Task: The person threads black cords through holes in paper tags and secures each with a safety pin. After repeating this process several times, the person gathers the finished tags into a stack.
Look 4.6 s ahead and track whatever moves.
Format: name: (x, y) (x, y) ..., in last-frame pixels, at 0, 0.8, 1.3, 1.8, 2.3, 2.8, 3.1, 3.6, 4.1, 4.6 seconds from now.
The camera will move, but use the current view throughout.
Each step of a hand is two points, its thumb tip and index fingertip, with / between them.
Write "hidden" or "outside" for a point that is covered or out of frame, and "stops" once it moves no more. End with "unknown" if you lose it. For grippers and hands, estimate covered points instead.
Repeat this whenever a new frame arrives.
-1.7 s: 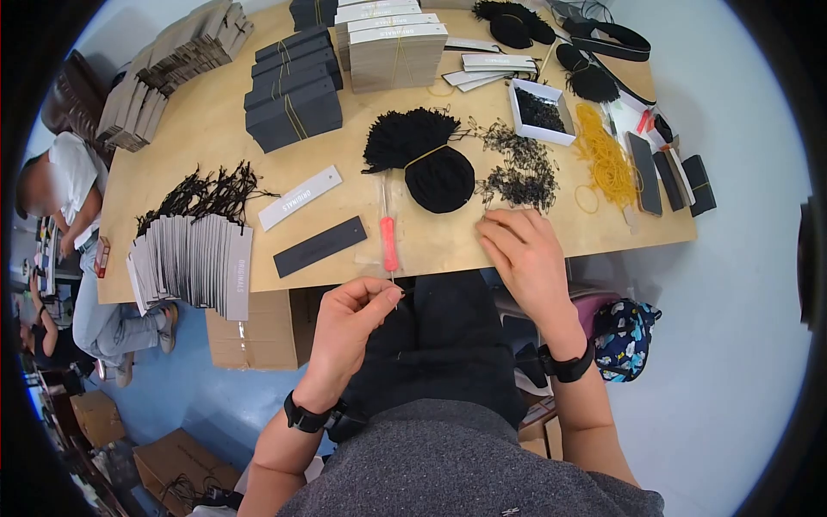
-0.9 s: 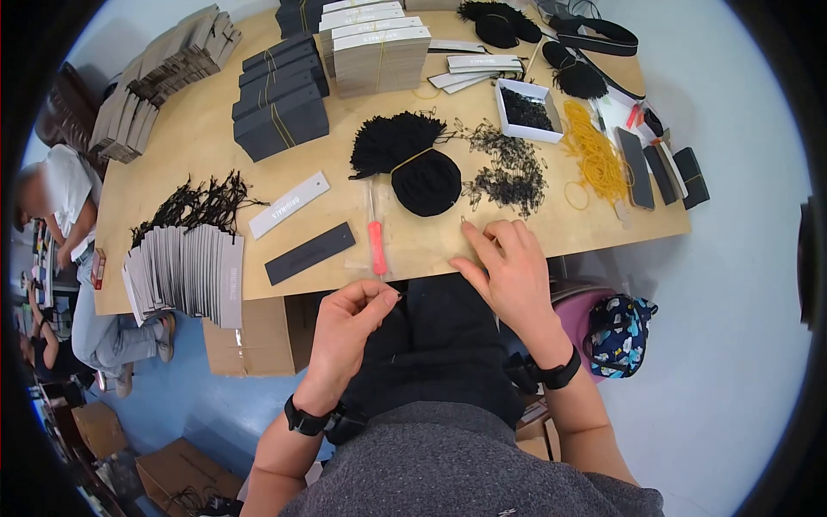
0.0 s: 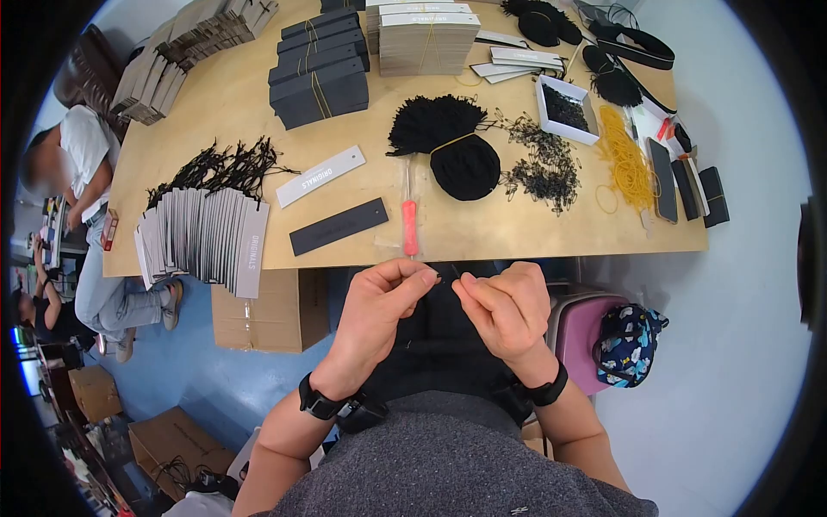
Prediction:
black cord: (437, 279) (442, 285) (433, 278) (435, 291) (429, 293) (426, 299) (427, 296) (425, 285) stops
small black safety pin: (456, 275) (449, 285) (436, 286) (436, 291) (427, 288) (423, 294) (423, 290) stops
left hand: (430, 269)/(434, 274) (431, 282)/(437, 280) (415, 286)/(426, 275) (426, 294)/(427, 282) (418, 285)/(432, 290) (418, 290)/(431, 295) (422, 296)/(425, 293) (415, 284)/(421, 284) (418, 289)/(422, 279) (417, 295)/(421, 282)
right hand: (458, 283)/(469, 279) (460, 292)/(462, 276) (448, 294)/(454, 292) (441, 306)/(443, 293) (447, 298)/(434, 278) (439, 305)/(439, 290) (439, 298)/(443, 289) (437, 298)/(442, 285) (445, 280)/(441, 261) (441, 298)/(436, 277)

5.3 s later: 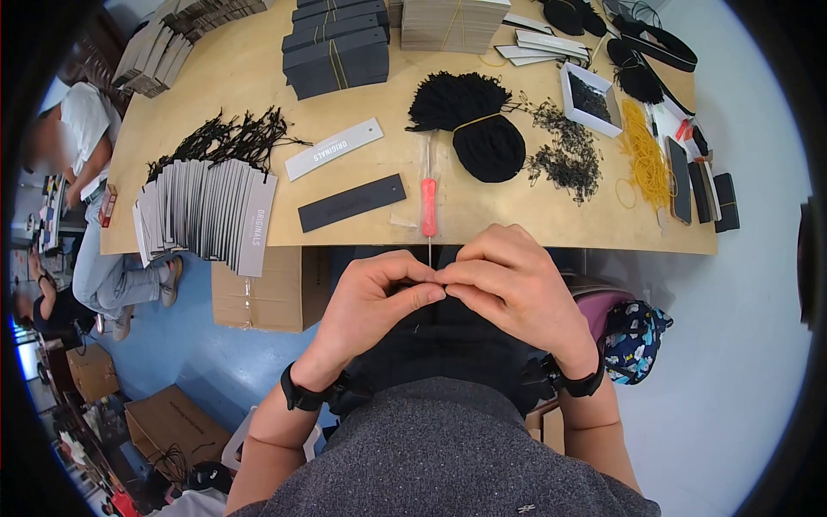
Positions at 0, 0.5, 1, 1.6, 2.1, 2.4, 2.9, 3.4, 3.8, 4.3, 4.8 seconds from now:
white paper tag: (333, 149) (333, 149) (333, 149) (333, 149) (333, 149) (333, 149) (333, 149) (333, 149) (333, 149) (350, 142) (365, 202)
black cord: (443, 287) (438, 275) (450, 267) (446, 287) (442, 276) (440, 273) (447, 273) (433, 274) (454, 268) (497, 285) (497, 290)
left hand: (440, 293)/(440, 284) (428, 277)/(432, 272) (439, 278)/(444, 258) (435, 284)/(442, 284) (439, 282)/(437, 277) (431, 275)/(431, 272) (434, 278)/(441, 269) (421, 275)/(429, 256) (411, 239)/(415, 217) (363, 152)/(355, 127) (380, 206)/(376, 184)
right hand: (458, 291)/(454, 274) (471, 287)/(477, 274) (460, 286)/(470, 282) (462, 290)/(465, 269) (457, 284)/(454, 271) (458, 285)/(463, 271) (460, 278)/(472, 274) (509, 267)/(512, 234) (458, 279)/(457, 264) (486, 286)/(484, 280) (486, 294)/(485, 286)

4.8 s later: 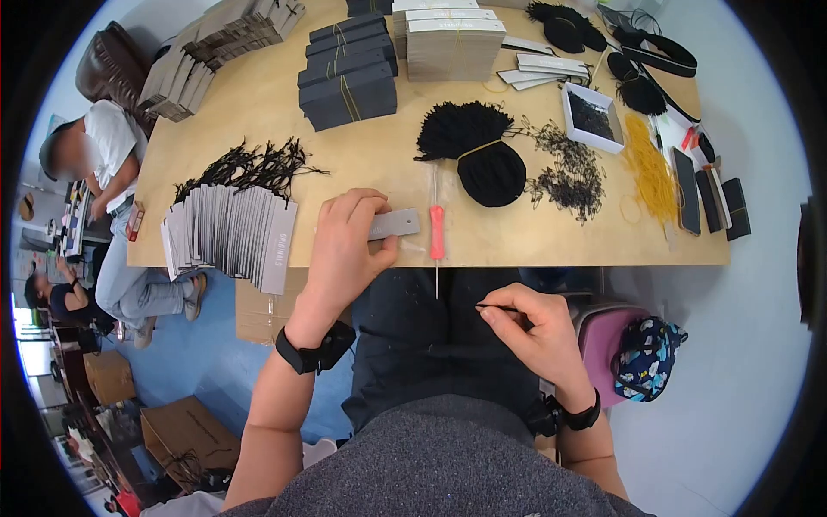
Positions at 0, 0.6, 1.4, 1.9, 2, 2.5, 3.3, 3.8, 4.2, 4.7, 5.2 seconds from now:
white paper tag: (376, 227) (410, 302) (412, 302) (407, 329) (407, 329) (407, 330) (388, 336) (280, 219) (270, 236) hidden hidden
black cord: (496, 308) (474, 306) (451, 304) (438, 319) (439, 320) (437, 332) (462, 297) (307, 168) (292, 160) hidden hidden
stack of grey corded tags: (262, 238) (262, 238) (262, 238) (262, 238) (262, 238) (262, 238) (262, 238) (262, 238) (262, 238) (255, 222) (246, 221)
left hand: (390, 231)/(385, 211) (417, 314)/(423, 281) (417, 307)/(427, 292) (413, 338)/(430, 320) (413, 336)/(429, 320) (419, 330)/(432, 311) (391, 338)/(402, 305) (283, 235)/(280, 202) (240, 239)/(190, 226) (280, 264)/(221, 225) (274, 266)/(222, 221)

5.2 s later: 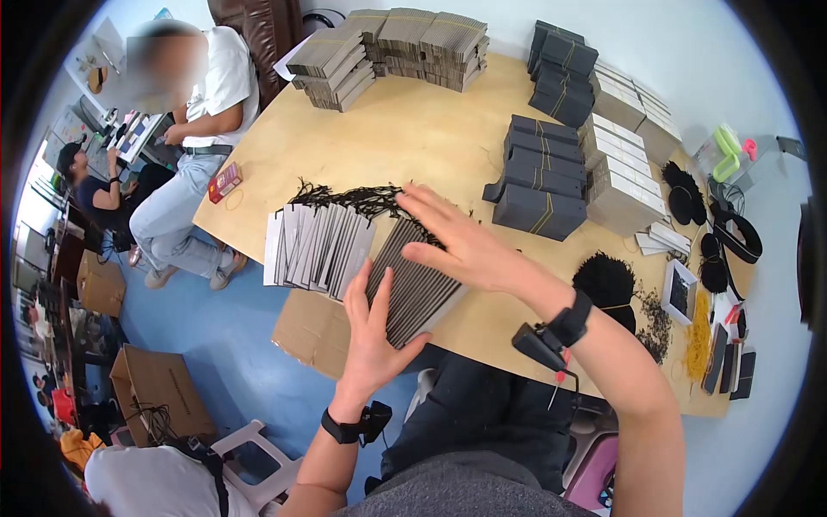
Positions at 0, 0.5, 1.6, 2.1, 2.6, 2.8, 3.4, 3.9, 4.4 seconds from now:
left hand: (423, 335)/(391, 271) (428, 328)/(379, 267) stops
right hand: (406, 257)/(408, 197) (413, 310)/(409, 236) (457, 347)/(464, 293) (457, 348)/(464, 292) (434, 332)/(429, 250) (438, 333)/(434, 256) (433, 323)/(435, 257) (432, 324)/(434, 260) (407, 288)/(407, 223)

